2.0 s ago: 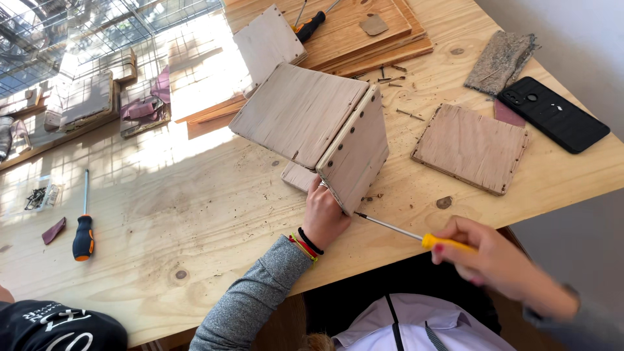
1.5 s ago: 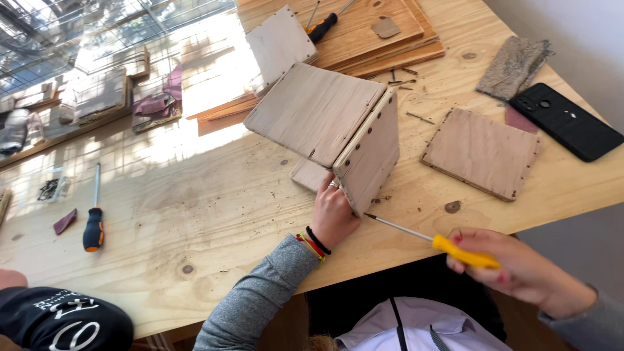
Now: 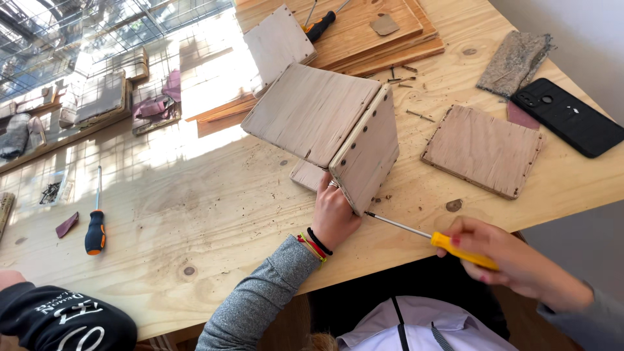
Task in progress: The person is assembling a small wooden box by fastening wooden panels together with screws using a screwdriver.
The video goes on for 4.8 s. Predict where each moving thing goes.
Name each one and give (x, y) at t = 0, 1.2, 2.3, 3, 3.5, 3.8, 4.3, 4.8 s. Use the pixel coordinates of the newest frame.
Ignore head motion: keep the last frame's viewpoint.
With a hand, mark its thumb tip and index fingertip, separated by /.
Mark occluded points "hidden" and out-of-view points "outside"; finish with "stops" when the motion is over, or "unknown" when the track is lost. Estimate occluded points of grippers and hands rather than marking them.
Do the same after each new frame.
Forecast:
three-sided plywood box frame: (336, 132) (338, 130) (335, 133) (332, 131) (294, 123) (321, 147) (327, 148) (333, 149)
yellow-handled screwdriver: (439, 240) (435, 239) (426, 246) (426, 247) (455, 223) (453, 217) stops
left hand: (354, 203)/(353, 207) (350, 206)/(352, 204) (345, 211)/(346, 210) (347, 206)/(348, 207) (334, 169)/(327, 147) (327, 169)/(331, 150) (342, 199)/(341, 184) (310, 155)/(311, 138)
right hand: (451, 243)/(452, 236) (446, 241)/(454, 242) (433, 242)/(437, 250) (439, 238)/(439, 252) (466, 223)/(455, 230) (461, 215)/(446, 220) stops

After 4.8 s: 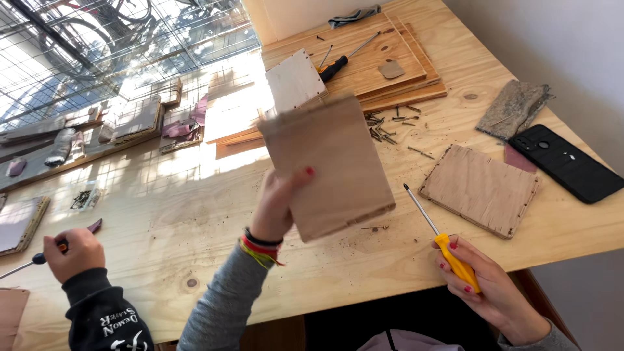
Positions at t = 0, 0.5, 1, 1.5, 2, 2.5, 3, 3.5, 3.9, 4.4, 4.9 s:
three-sided plywood box frame: (330, 168) (339, 166) (337, 165) (337, 165) (328, 165) (332, 176) (341, 206) stops
yellow-handled screwdriver: (442, 241) (447, 240) (419, 172) (394, 169) (367, 163) stops
square plywood panel with drilled edges: (479, 190) (479, 190) (479, 190) (479, 190) (479, 190) (479, 190) (465, 186) (500, 121) (371, 74) (336, 141) (336, 151)
left hand: (310, 172)/(313, 159) (310, 149)/(313, 148) (343, 201)/(352, 198) (313, 200)/(299, 190) (311, 144)/(311, 131) (310, 137)/(303, 129) (274, 133)/(267, 120) (268, 142)/(262, 128) (362, 176)/(367, 118) (304, 175)/(318, 159) (300, 168)/(315, 158)
right hand: (451, 246)/(435, 247) (453, 246)/(432, 248) (422, 193)/(407, 177) (394, 188)/(391, 181) (370, 215)/(357, 202) (371, 203)/(360, 183) (450, 221)/(443, 141) (527, 124)/(459, 89) (394, 53)/(364, 57) (367, 104)/(357, 97) (366, 120)/(359, 123)

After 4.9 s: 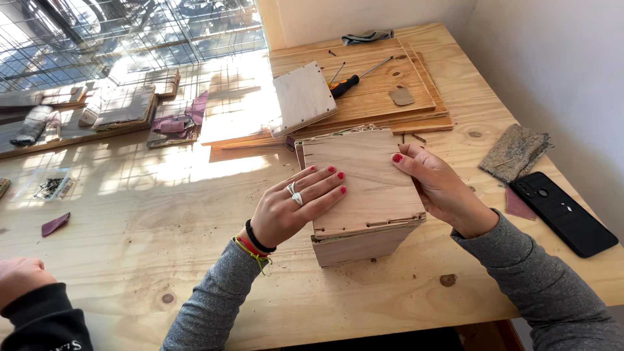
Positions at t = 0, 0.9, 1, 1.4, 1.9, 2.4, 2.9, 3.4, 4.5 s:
three-sided plywood box frame: (361, 239) (361, 239) (361, 239) (361, 239) (361, 239) (361, 239) (361, 239) (396, 252) (391, 258)
square plywood panel with drilled edges: (363, 181) (357, 184) (358, 184) (357, 183) (357, 184) (356, 183) (360, 181) (368, 210) (338, 145)
left hand: (330, 199)/(347, 189) (328, 200)/(340, 191) (329, 200)/(340, 192) (332, 200)/(341, 192) (330, 201)/(340, 195) (324, 199)/(340, 192) (313, 186)/(334, 192) (402, 289)/(367, 213) (306, 157)/(296, 121)
right hand: (396, 152)/(386, 153) (375, 137)/(363, 126) (377, 134)/(362, 126) (377, 134)/(371, 134) (379, 133)/(375, 135) (404, 116)/(365, 133) (367, 160)/(369, 152) (412, 213)/(433, 220) (425, 234)/(448, 245)

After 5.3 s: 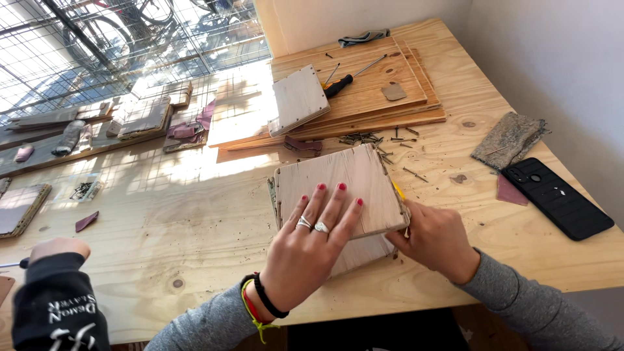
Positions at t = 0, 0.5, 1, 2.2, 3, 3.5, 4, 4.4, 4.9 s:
three-sided plywood box frame: (356, 244) (348, 241) (348, 241) (349, 245) (320, 239) (326, 242) (317, 245) (316, 244) (323, 244)
square plywood panel with drilled edges: (338, 193) (329, 193) (329, 187) (333, 188) (332, 183) (332, 184) (329, 184) stops
left hand: (342, 226)/(358, 201) (335, 222)/(349, 200) (327, 218)/(346, 199) (340, 212)/(337, 192) (291, 218)/(280, 177) (301, 220)/(298, 219) (285, 221)/(260, 178) (300, 214)/(277, 196) (297, 218)/(281, 201)
right hand: (386, 227)/(405, 210) (420, 211)/(398, 222) (384, 133)/(371, 136) (367, 152)/(362, 162) (367, 149)/(367, 153) (366, 149)/(368, 153) (368, 148)/(368, 151) (357, 153)/(357, 156) (362, 154)/(358, 159)

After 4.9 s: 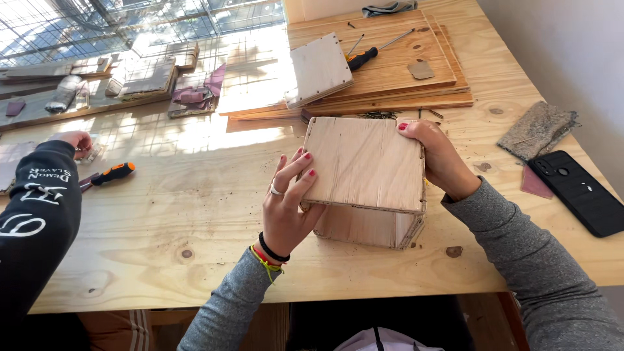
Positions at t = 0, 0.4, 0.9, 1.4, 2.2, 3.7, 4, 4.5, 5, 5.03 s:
three-sided plywood box frame: (363, 221) (365, 221) (384, 225) (384, 225) (365, 217) (364, 188) (359, 191) (370, 192) (361, 185) (360, 186)
square plywood panel with drilled edges: (365, 163) (362, 162) (362, 165) (363, 163) (365, 161) (370, 131) (365, 134) (373, 134) (368, 125) (367, 125)
left hand: (330, 193)/(318, 173) (331, 190)/(320, 175) (374, 189)/(377, 173) (374, 191)/(371, 171) (340, 124)/(335, 130) (331, 157)/(337, 158) (317, 160)/(324, 161) (330, 160)/(338, 164) (337, 142)/(336, 155) (337, 142)/(336, 156)
right hand: (401, 131)/(395, 135) (400, 128)/(397, 134) (400, 131)/(393, 136) (445, 192)/(428, 123) (406, 223)/(432, 174) (432, 127)/(429, 118) (421, 118)/(415, 115) (423, 82)/(423, 76) (371, 143)/(369, 144) (370, 144)/(368, 146)

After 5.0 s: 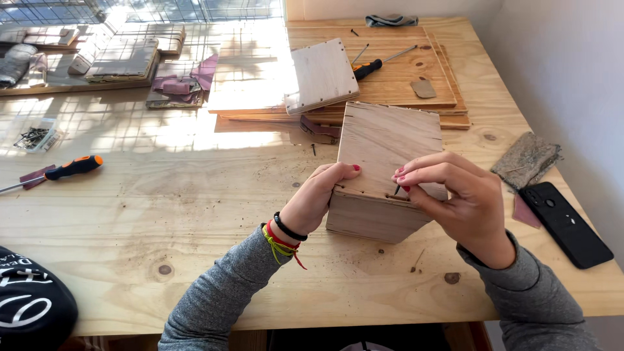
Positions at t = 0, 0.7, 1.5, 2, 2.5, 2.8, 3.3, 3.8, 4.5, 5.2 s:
three-sided plywood box frame: (375, 215) (369, 213) (370, 213) (378, 210) (374, 212) (389, 210) (383, 216) (379, 217) (376, 218) (408, 226)
square plywood panel with drilled edges: (388, 152) (391, 150) (388, 149) (388, 147) (384, 150) (396, 148) (394, 151) (392, 152) (390, 153) (405, 153)
small dark screw: (397, 189) (387, 199) (390, 192) (392, 194) (392, 194) (392, 194) (392, 194) (392, 194) (392, 194) hidden
small dark screw: hidden hidden hidden hidden hidden hidden (422, 182) (416, 199) (414, 200) (422, 199)
left hand: (354, 166)/(352, 181) (354, 168)/(354, 182) (354, 168)/(354, 172) (347, 167)/(349, 172) (342, 170)/(343, 175) (357, 168)/(360, 175) (360, 166)/(357, 181) (350, 187)/(359, 177) (353, 170)/(352, 183) (394, 197)/(412, 179)
right hand: (404, 180)/(403, 184) (389, 193)/(389, 201) (400, 197)/(397, 209) (468, 126)/(458, 122) (422, 128)/(423, 126) (461, 95)/(456, 85) (429, 181)/(427, 178) (422, 198)/(426, 200) (413, 194)/(431, 211) (422, 206)/(421, 184)

